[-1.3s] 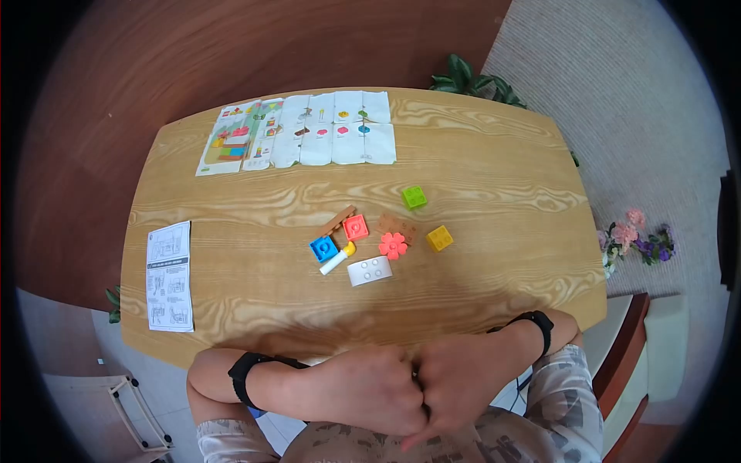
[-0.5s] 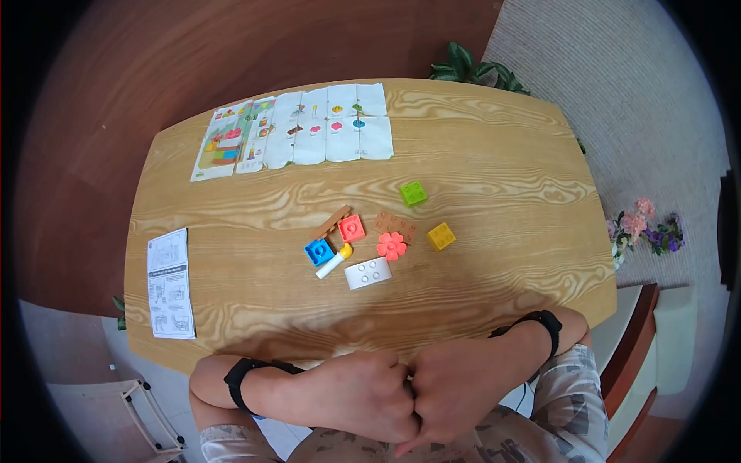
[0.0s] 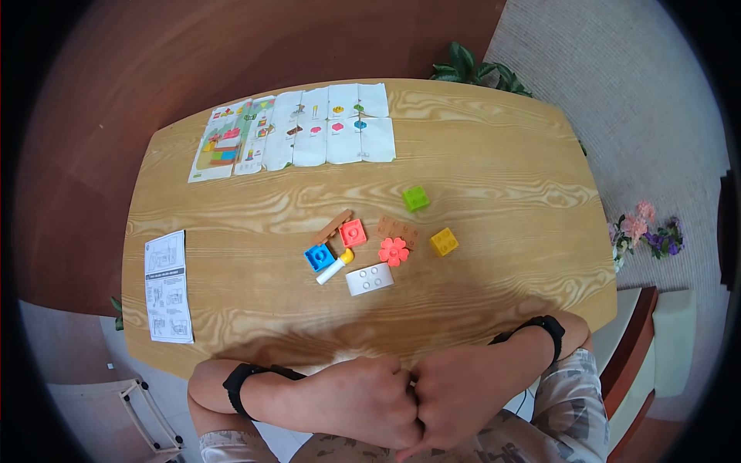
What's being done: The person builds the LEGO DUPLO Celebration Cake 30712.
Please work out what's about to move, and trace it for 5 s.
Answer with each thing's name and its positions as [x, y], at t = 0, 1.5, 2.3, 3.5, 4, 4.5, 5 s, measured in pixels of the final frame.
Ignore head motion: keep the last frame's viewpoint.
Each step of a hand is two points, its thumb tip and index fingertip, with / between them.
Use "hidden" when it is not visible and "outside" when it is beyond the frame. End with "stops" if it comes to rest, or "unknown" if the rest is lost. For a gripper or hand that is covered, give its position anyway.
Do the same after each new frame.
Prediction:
brown DUPLO plate: [333, 226] [351, 225] [349, 222] [364, 219] hidden hidden hidden
brown DUPLO plate: [398, 229] [398, 229] [398, 229] [398, 229] [383, 228] [392, 229] [392, 232]
coral red DUPLO brick: [352, 233] [359, 240] [353, 265] stops
white rounded DUPLO brick: [369, 279] [369, 279] [367, 276] [419, 257] hidden hidden hidden
coral flower piece: [394, 251] [394, 251] [394, 251] [394, 251] [394, 251] [381, 267] [388, 279]
left hand: [388, 418]/[367, 419] [338, 271]/[353, 235] [335, 253]/[344, 237] [345, 249]/[361, 196] [332, 272]/[331, 245] [335, 276]/[337, 252] [332, 269]/[345, 238]
right hand: [418, 457]/[432, 419] [396, 272]/[381, 256] [391, 286]/[389, 258] [393, 272]/[393, 243] [402, 270]/[402, 239] [391, 266]/[384, 244] [395, 271]/[393, 257]

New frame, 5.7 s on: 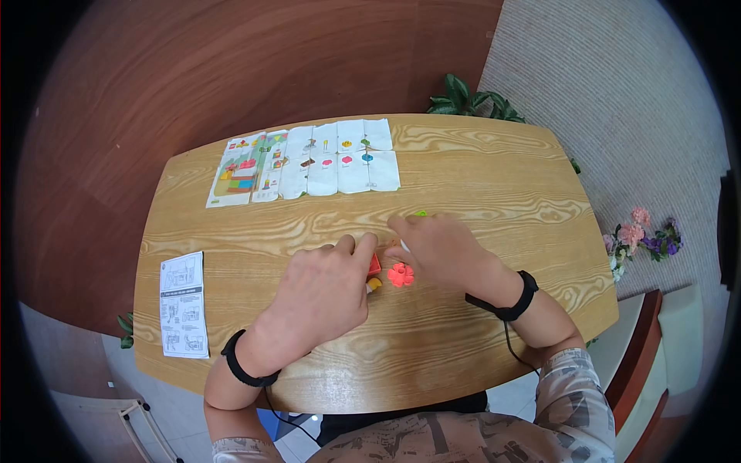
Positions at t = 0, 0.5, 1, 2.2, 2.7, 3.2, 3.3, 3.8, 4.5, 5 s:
brown DUPLO plate: hidden hidden hidden hidden [364, 215] [385, 225] [390, 222] [397, 220] [397, 226] [392, 233]
yellow DUPLO brick: hidden hidden hidden [441, 268] [402, 245] [398, 264] [400, 256] [407, 256] [411, 264] [422, 257]
white rounded DUPLO brick: [405, 247] [406, 252] [419, 250] [439, 258] [432, 255] [423, 270] [430, 263] [441, 264] [452, 276] [471, 271]
left hand: [351, 279]/[364, 248] [352, 281]/[363, 257] [356, 285]/[359, 264] [362, 277]/[368, 255] [371, 227]/[365, 199] [396, 243]/[391, 195] [396, 246]/[396, 193] [399, 251]/[398, 197] [402, 264]/[407, 213] [395, 275]/[398, 249]
right hand: [392, 258]/[404, 237] [400, 267]/[410, 243] [411, 273]/[420, 240] [444, 276]/[443, 253] [407, 267]/[417, 231] [399, 271]/[405, 244] [402, 266]/[408, 239] [414, 262]/[417, 233] [414, 276]/[417, 237] [424, 275]/[427, 230]

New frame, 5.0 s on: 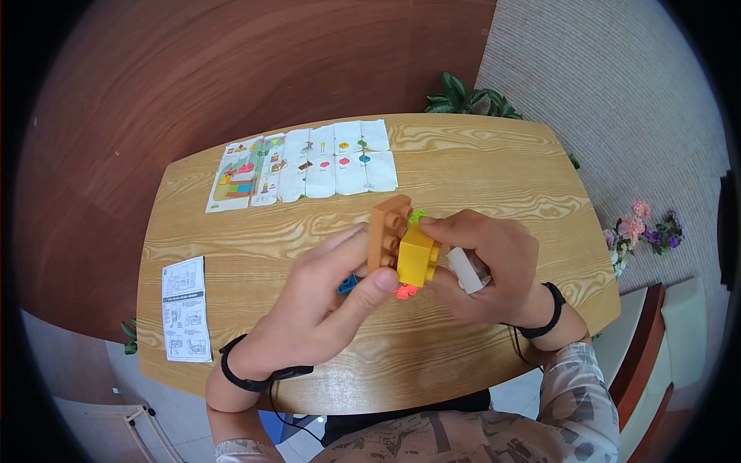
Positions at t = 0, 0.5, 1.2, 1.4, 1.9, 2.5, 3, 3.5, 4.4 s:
brown DUPLO plate: [387, 234] [398, 232] [393, 247] [393, 253] [395, 241] [365, 242] [373, 250] [375, 263] [369, 225]
yellow DUPLO brick: [417, 257] [416, 268] [409, 272] [408, 281] [412, 282] [422, 280] [418, 265] [416, 258] [398, 255]
white rounded DUPLO brick: [467, 270] [466, 285] [450, 296] [449, 304] [450, 298] [464, 293] [461, 277] [455, 271] [439, 268]
left hand: [390, 275]/[394, 250] [400, 272]/[411, 220] [424, 298]/[409, 221] [426, 302]/[408, 222] [414, 287]/[403, 219] [374, 259]/[373, 233] [394, 281]/[376, 227] [391, 271]/[376, 238] [374, 236]/[358, 166]
right hand: [420, 275]/[421, 230] [421, 283]/[425, 241] [418, 282]/[419, 247] [420, 287]/[421, 253] [417, 286]/[418, 250] [423, 289]/[422, 244] [403, 301]/[410, 235] [404, 295]/[406, 234] [392, 293]/[393, 237]

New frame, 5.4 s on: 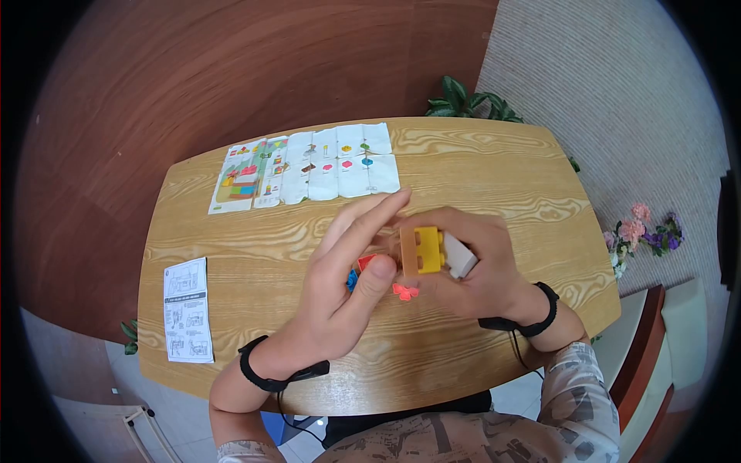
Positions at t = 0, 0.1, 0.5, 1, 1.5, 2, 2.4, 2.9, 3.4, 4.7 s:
brown DUPLO plate: [409, 250] [401, 245] [396, 249] [397, 251] [397, 255] [393, 262] [394, 266] [355, 230] [361, 241] [368, 243]
yellow DUPLO brick: [428, 250] [424, 245] [428, 253] [423, 265] [424, 278] [424, 266] [419, 272] [365, 245] [367, 255] [371, 263]
white rounded DUPLO brick: [459, 256] [457, 252] [466, 260] [455, 280] [460, 294] [456, 284] [453, 290] [410, 259] [406, 279] [410, 279]
left hand: [396, 259]/[404, 199] [408, 269]/[410, 205] [410, 279]/[416, 206] [411, 269]/[411, 202] [398, 267]/[418, 209] [414, 278]/[413, 212] [445, 305]/[424, 223] [379, 254]/[354, 230] [378, 257]/[348, 239] [384, 256]/[364, 234]
right hand: [402, 283]/[401, 229] [408, 269]/[408, 216] [422, 271]/[416, 219] [418, 274]/[421, 228] [425, 282]/[427, 238] [424, 276]/[431, 232] [423, 279]/[425, 235] [401, 282]/[404, 239] [406, 287]/[401, 264] [407, 288]/[421, 277]

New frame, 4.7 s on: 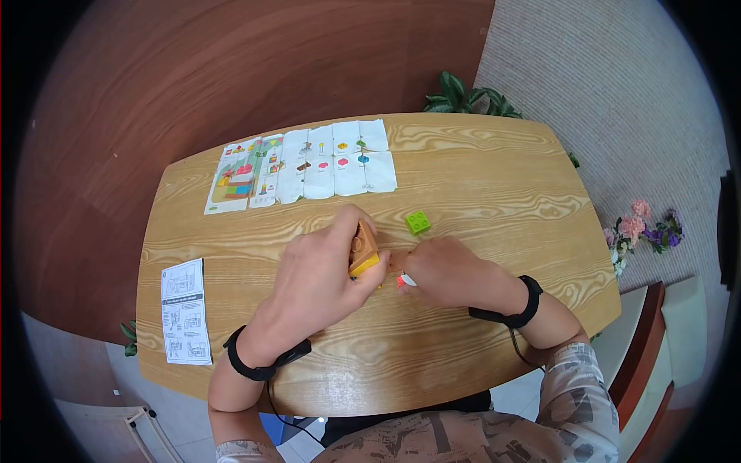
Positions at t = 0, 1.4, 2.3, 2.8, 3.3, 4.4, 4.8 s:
brown DUPLO plate: [362, 244] hidden [371, 261] [379, 268] [336, 254] [358, 253] [336, 245]
yellow DUPLO brick: [366, 265] hidden [375, 242] [385, 256] hidden [367, 249] [351, 243]
blue DUPLO brick: hidden hidden [393, 243] [396, 252] hidden [378, 246] [368, 241]
coral red DUPLO brick: hidden [368, 262] hidden hidden [369, 263] [393, 242] [394, 242]
white rounded DUPLO brick: [408, 279] [407, 257] [426, 225] [421, 232] [385, 275] [408, 247] [419, 245]
coral flower piece: [402, 282] [397, 305] stops
left hand: [380, 257]/[358, 235] [351, 304]/[347, 278] [388, 268]/[370, 231] [404, 280]/[381, 238] [324, 268]/[318, 250] [394, 262]/[371, 227] [387, 255]/[361, 224]
right hand: [405, 288]/[419, 276] [404, 275]/[412, 249] [390, 238]/[380, 237] [387, 246]/[386, 257] [372, 293]/[379, 265] [388, 263]/[395, 231] [386, 272]/[395, 227]

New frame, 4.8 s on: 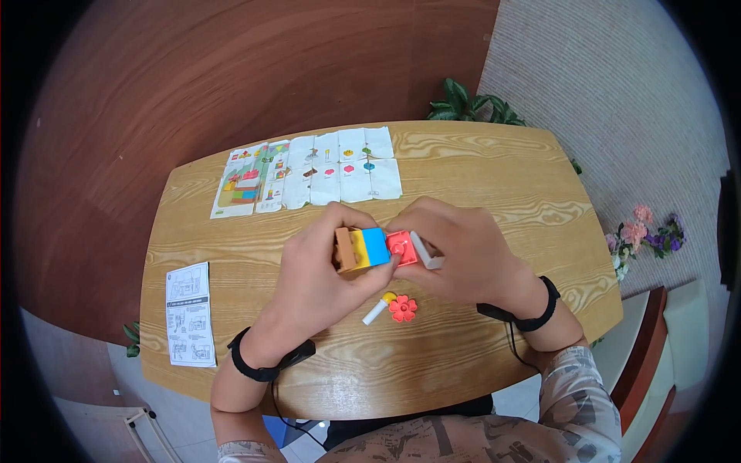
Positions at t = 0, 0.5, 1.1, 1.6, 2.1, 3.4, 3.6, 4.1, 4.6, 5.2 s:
brown DUPLO plate: [344, 250] [331, 247] [343, 261] [332, 258] [236, 229] [283, 245] [289, 248] [308, 254] [318, 260] [323, 262]
yellow DUPLO brick: [359, 249] [350, 255] [365, 274] [351, 275] [260, 241] [309, 257] [316, 259] [333, 267] [342, 271] [346, 273]
blue DUPLO brick: [375, 247] [376, 250] [392, 272] [377, 279] [282, 230] [336, 252] [343, 255] [361, 265] [370, 270] [372, 272]
coral red DUPLO brick: [401, 248] [410, 250] [422, 279] [405, 285] [317, 223] [369, 247] [377, 250] [394, 262] [402, 268] [404, 271]
white rounded DUPLO brick: [425, 251] [442, 249] [464, 285] [443, 298] [374, 326] [391, 304] hidden hidden hidden hidden
coral flower piece: [402, 308] [402, 308] [402, 308] hidden hidden hidden [411, 308] [419, 303] stops
left hand: [394, 261]/[369, 230] [401, 268]/[375, 234] [418, 295]/[390, 253] [417, 310]/[381, 256] [333, 247]/[284, 200] unknown
right hand: [392, 277]/[401, 233] [382, 291]/[404, 236] [401, 339]/[416, 261] [397, 299]/[381, 253] [383, 340]/[377, 308] [395, 299]/[395, 296] [393, 288]/[394, 282] [357, 270]/[353, 244] [349, 311]/[327, 280] [387, 330]/[381, 325]

